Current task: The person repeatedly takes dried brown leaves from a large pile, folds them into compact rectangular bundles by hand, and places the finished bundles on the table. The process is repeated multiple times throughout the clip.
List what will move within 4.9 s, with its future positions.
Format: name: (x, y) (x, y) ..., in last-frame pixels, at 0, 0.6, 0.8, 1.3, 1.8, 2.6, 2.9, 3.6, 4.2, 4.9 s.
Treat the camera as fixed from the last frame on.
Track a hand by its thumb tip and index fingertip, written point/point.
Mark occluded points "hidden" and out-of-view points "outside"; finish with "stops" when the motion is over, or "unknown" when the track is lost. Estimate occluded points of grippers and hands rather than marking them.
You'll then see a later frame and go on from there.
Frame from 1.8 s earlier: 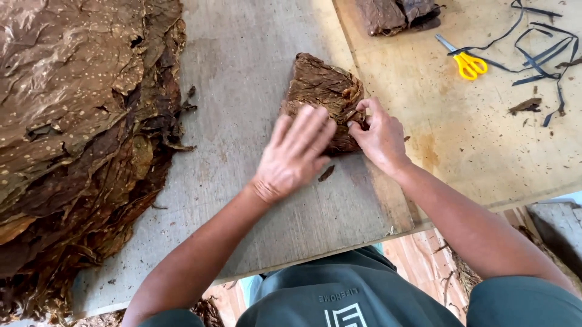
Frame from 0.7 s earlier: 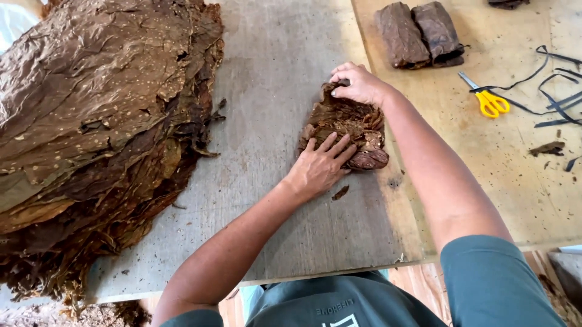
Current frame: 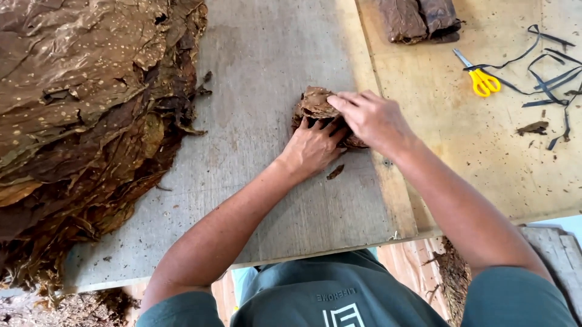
small folded brown leaf bundle: (326, 116) (333, 112) (332, 111) (331, 110) (338, 118) (341, 109) (339, 92) (337, 99) (333, 101) (304, 32)
left hand: (340, 152)/(345, 129) (340, 154)/(341, 132) (341, 153)/(337, 133) (325, 154)/(335, 130) (309, 147)/(323, 118) (316, 107)/(305, 112) (310, 87)/(302, 83) (348, 128)/(344, 93) (340, 125)/(340, 93) (292, 21)/(311, 37)
right hand: (342, 111)/(330, 98) (321, 140)/(324, 106) (322, 133)/(324, 104) (326, 123)/(326, 95) (349, 154)/(341, 129) (363, 128)/(362, 116) (356, 89)/(364, 86) (355, 91)/(368, 85) (343, 106)/(341, 85) (328, 25)/(331, 20)

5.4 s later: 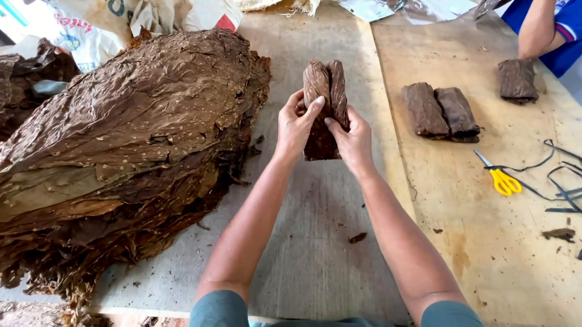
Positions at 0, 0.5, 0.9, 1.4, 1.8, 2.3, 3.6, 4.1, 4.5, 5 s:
small folded brown leaf bundle: (325, 104) (333, 113) (322, 98) (330, 117) (345, 122) (459, 97) (438, 100) hidden hidden hidden
left hand: (324, 99)/(314, 89) (328, 113)/(309, 94) (321, 102)/(328, 103) (319, 101)/(319, 103) (329, 90)/(323, 96) (291, 226)/(275, 198) (265, 229)/(259, 215) (427, 148)/(414, 131) (397, 111)/(393, 92) (352, 131)/(362, 116)
right hand: (323, 117)/(325, 105) (336, 114)/(332, 112) (316, 137)/(323, 115) (333, 123)/(330, 117) (338, 120)/(335, 115) (460, 97)/(466, 95) (422, 104)/(430, 94) (282, 165)/(263, 144) (247, 187)/(238, 143) (290, 231)/(296, 232)

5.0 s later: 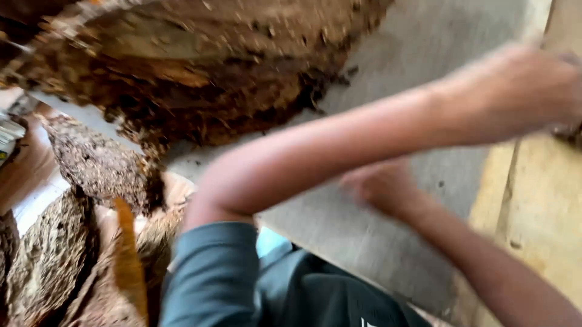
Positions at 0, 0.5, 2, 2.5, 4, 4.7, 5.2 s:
large speckled brown tobacco leaf: (264, 23) hidden hidden outside hidden (403, 86) (395, 155)
left hand: (503, 88)/(538, 70) (353, 299)/(390, 310) (314, 239)/(332, 269) (280, 7)/outside unknown
right hand: (351, 176)/(355, 179) (442, 199)/(431, 184) (467, 255)/(466, 244) (394, 178)/(389, 158) (401, 64)/(481, 33) outside (544, 182)/(566, 168)

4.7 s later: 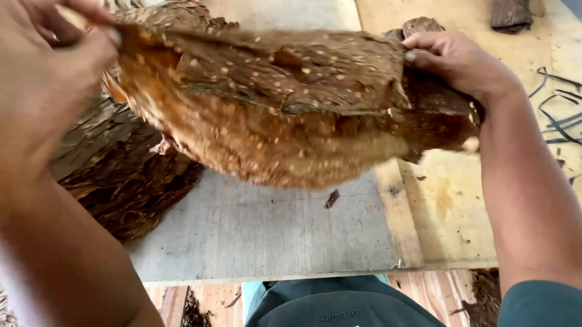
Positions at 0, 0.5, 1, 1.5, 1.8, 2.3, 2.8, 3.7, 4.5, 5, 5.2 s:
large speckled brown tobacco leaf: (282, 104) (317, 151) (330, 150) (318, 161) (310, 154) (290, 160) (289, 160) (300, 164) (295, 160) (301, 162) (304, 160)
left hand: (124, 51)/(138, 43) (229, 141)/(225, 129) (313, 166)/(300, 134) (284, 122)/(301, 121) (244, 122)/(266, 128) (234, 146)/(222, 141) (221, 156)/(220, 135) (330, 86)/(322, 91) (332, 100)/(343, 97) (337, 122)/(341, 102) (337, 122)/(341, 101)
right hand: (399, 60)/(391, 66) (407, 124)/(417, 106) (466, 108)/(469, 106) (313, 111)/(319, 100) (256, 141)/(264, 137) (229, 147)/(225, 135) (295, 156)/(298, 128) (302, 160)/(302, 132) (301, 159)/(305, 130) (315, 223)/(307, 188) (324, 246)/(313, 204)

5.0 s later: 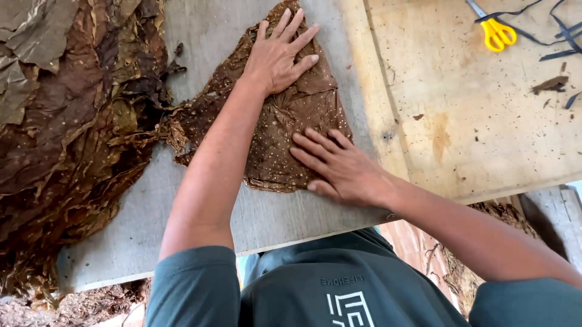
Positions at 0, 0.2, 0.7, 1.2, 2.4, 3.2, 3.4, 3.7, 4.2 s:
large speckled brown tobacco leaf: (277, 114) (282, 111) (274, 115) (274, 129) outside (286, 85) (288, 87) (287, 73) (282, 74)
left hand: (317, 55)/(318, 25) (316, 54)/(318, 24) (232, 85)/(207, 70) (191, 138)/(172, 118) unknown
right hand: (304, 187)/(290, 147) (318, 212)/(300, 166) (312, 194)/(299, 168) (231, 122)/(221, 105) outside (304, 139)/(295, 126) (302, 137)/(292, 120) (303, 101)/(297, 96) (292, 93)/(297, 95)

